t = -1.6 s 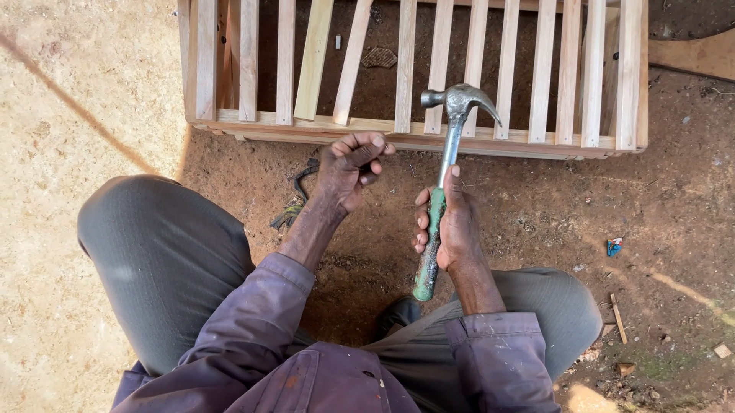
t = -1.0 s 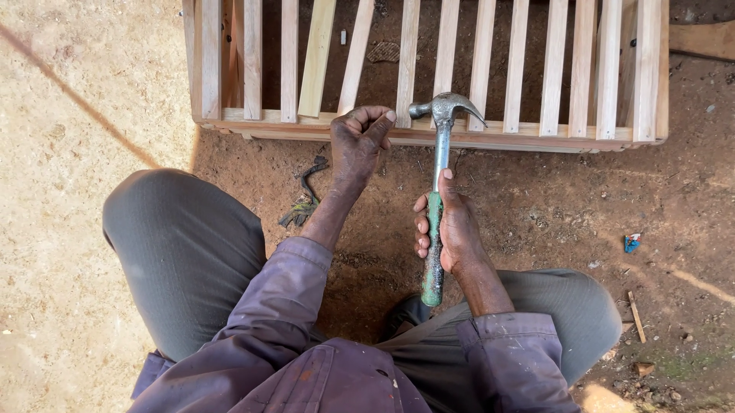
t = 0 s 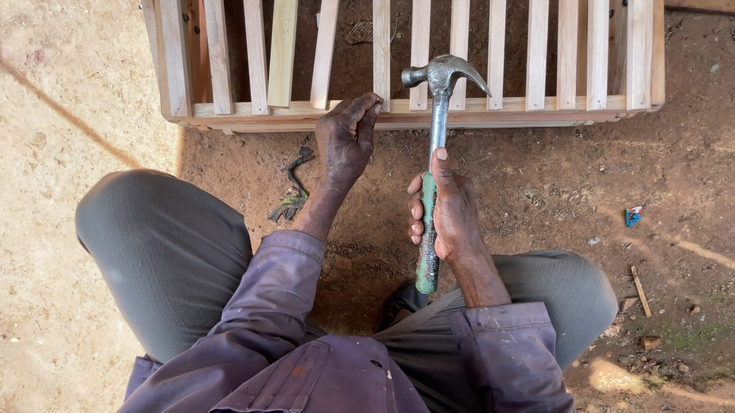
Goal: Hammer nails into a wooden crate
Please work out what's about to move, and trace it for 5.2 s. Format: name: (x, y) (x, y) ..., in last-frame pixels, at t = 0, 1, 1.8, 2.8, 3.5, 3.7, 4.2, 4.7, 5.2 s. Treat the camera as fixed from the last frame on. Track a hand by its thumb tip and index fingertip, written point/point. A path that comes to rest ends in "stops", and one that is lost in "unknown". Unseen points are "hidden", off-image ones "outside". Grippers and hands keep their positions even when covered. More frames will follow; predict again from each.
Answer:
claw hammer with green grip: (438, 151) (424, 154) (432, 149) (424, 160) (423, 158) (423, 157) stops
left hand: (376, 100)/(381, 93) (369, 112)/(376, 103) (344, 125)/(363, 133) (366, 101)/(381, 120) (349, 98)/(353, 129) (338, 93)/(347, 129) (337, 91)/(356, 119) stops
right hand: (442, 149)/(410, 189) (425, 178)/(418, 205) (432, 164)/(421, 196) (426, 163)/(409, 198) (423, 160)/(412, 197) stops

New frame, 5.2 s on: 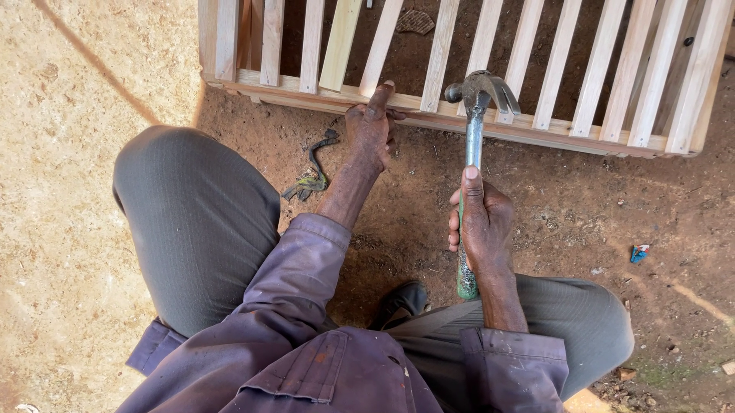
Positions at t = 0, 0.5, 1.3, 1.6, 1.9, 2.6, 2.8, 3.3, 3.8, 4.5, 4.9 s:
claw hammer with green grip: (473, 163) (478, 160) (484, 164) (500, 168) (484, 167) (482, 137) (597, 134) (487, 184) (444, 181) (432, 166) (432, 181)
left hand: (393, 83)/(404, 115) (405, 85)/(399, 123) (394, 77)/(399, 123) (406, 81)/(397, 125) (401, 76)/(392, 120) (408, 80)/(400, 116) (405, 84)/(386, 119) (414, 90)/(403, 120) (424, 101)/(406, 124) (404, 90)/(396, 107) (390, 114)/(402, 106)
right hand: (474, 169)/(451, 202) (479, 169)/(453, 201) (485, 175)/(458, 204) (499, 188)/(463, 205) (483, 191)/(449, 208) (477, 166)/(447, 189) (546, 181)/(508, 199) (489, 204)/(440, 220) (455, 181)/(413, 208) (441, 164)/(400, 200) (443, 177)/(404, 210)

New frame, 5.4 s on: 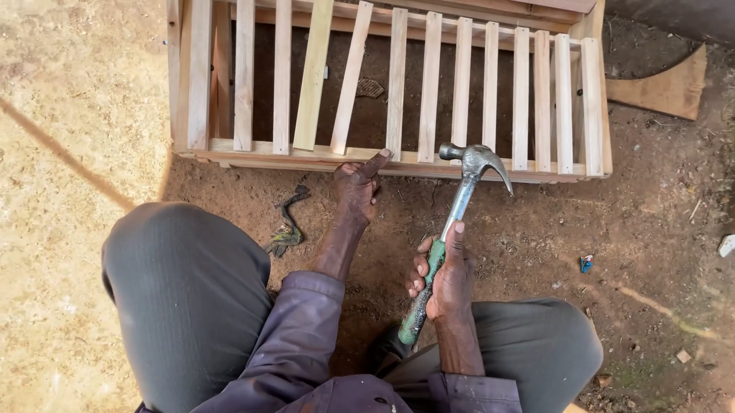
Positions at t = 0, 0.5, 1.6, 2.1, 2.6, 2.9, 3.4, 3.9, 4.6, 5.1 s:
claw hammer with green grip: (455, 218) (428, 221) (419, 207) (423, 215) (504, 166) (425, 205) (424, 205) (424, 206) (470, 195) (487, 167)
left hand: (388, 155)/(376, 178) (390, 159)/(379, 173) (388, 159)/(378, 173) (378, 156)/(370, 173) (368, 144)/(367, 179) (372, 142)/(371, 172) (381, 142)/(374, 170) (374, 143)/(374, 166) (374, 147)/(368, 176) (336, 152)/(331, 145)
right hand: (460, 227)/(420, 249) (435, 223)/(400, 251) (420, 218)/(410, 251) (427, 230)/(424, 260) (496, 204)/(454, 218) (424, 220)/(412, 247) (423, 214)/(412, 245) (421, 216)/(411, 253) (472, 215)/(442, 236) (445, 179)/(439, 201)

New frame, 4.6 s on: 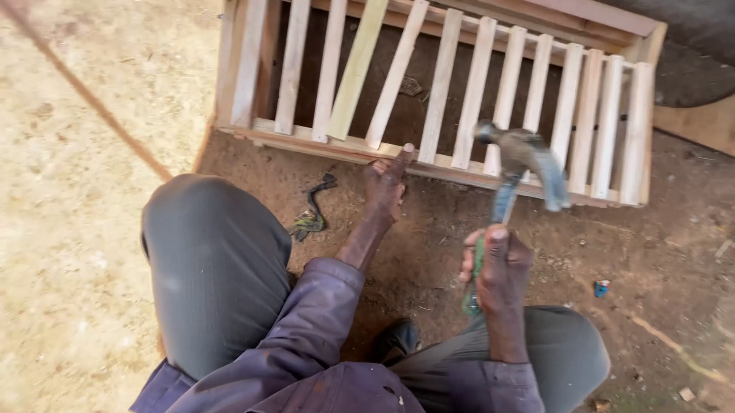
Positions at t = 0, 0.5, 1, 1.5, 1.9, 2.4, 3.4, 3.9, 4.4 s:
claw hammer with green grip: (502, 206) (525, 182) (549, 188) (544, 185) (544, 185) (550, 192) (604, 216) (599, 217) (503, 197)
pale pinkish wooden slat: (397, 73) (414, 77) (416, 78) (417, 86) (412, 90) stops
left hand: (409, 147)/(399, 174) (374, 147)/(368, 139) (390, 140)/(388, 136) (402, 144)/(400, 141) (400, 135)/(397, 135) (414, 199)/(426, 209) (416, 205)/(417, 203) (421, 213)/(412, 207) (450, 218)/(445, 216)
right hand: (502, 227)/(468, 242) (482, 188)/(472, 209) (509, 194)/(495, 215) (508, 191)/(495, 213) (508, 191)/(494, 213) (499, 198)/(497, 214) (553, 209)/(544, 222) (558, 213)/(543, 224) (456, 217)/(458, 218)

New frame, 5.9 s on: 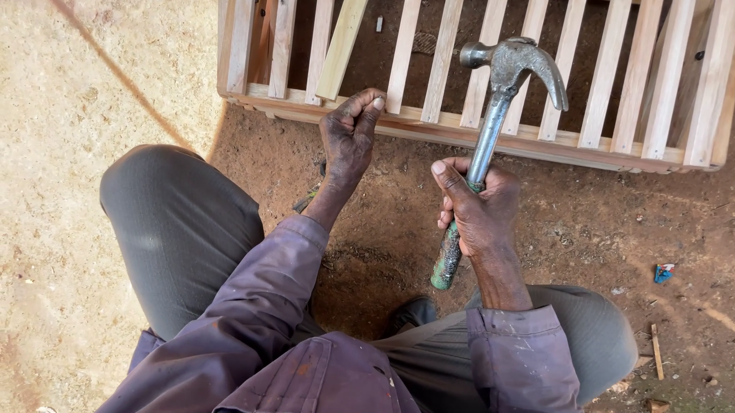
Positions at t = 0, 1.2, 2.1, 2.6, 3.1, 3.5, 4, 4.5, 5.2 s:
claw hammer with green grip: (483, 149) (468, 143) (424, 155) (446, 147) (453, 142) (453, 141) (446, 145) (433, 152) (432, 162)
left hand: (379, 98)/(386, 94) (386, 105)/(390, 100) (384, 112)/(384, 102) (386, 112)/(388, 104) (356, 108)/(367, 129) (366, 96)/(368, 124) (368, 83)/(348, 127) (387, 100)/(376, 123) (383, 106)/(372, 127)
right hand: (434, 164)/(439, 168) (466, 151)/(441, 178) (427, 174)/(426, 200) (440, 161)/(430, 195) (450, 150)/(440, 181) (449, 147)/(437, 179) (441, 153)/(434, 184) (431, 153)/(420, 185) (433, 159)/(413, 189)

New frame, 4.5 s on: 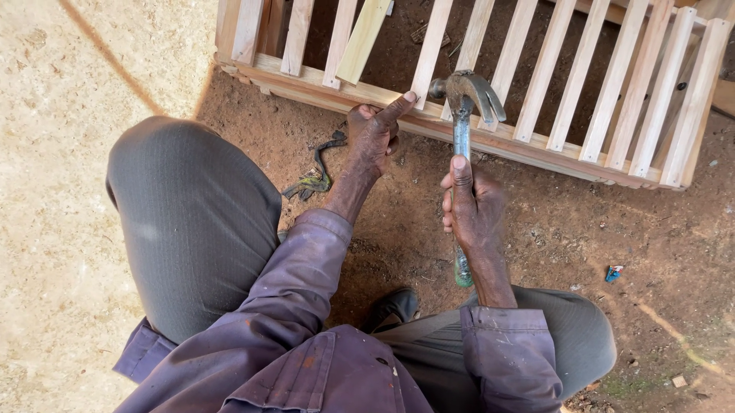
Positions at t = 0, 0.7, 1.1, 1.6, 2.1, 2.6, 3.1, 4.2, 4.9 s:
claw hammer with green grip: (462, 156) (455, 164) (492, 155) (440, 152) (471, 145) (489, 156) (543, 169) (499, 144) (459, 167)
bunch of dark nails: hidden hidden hidden hidden hidden hidden hidden (380, 158) (414, 164)
left hand: (415, 96)/(399, 117) (408, 101)/(393, 121) (403, 104)/(395, 120) (403, 102)/(397, 110) (405, 107)/(399, 116) (399, 102)/(393, 121) (388, 81)/(383, 126) (359, 96)/(412, 122) (420, 149)/(441, 126)
right hand: (462, 158)/(442, 187) (458, 163)/(432, 189) (495, 164)/(456, 183) (439, 161)/(420, 192) (463, 160)/(439, 194) (471, 171)/(443, 182) (508, 193)/(481, 184) (449, 155)/(451, 160) (430, 167)/(440, 157)

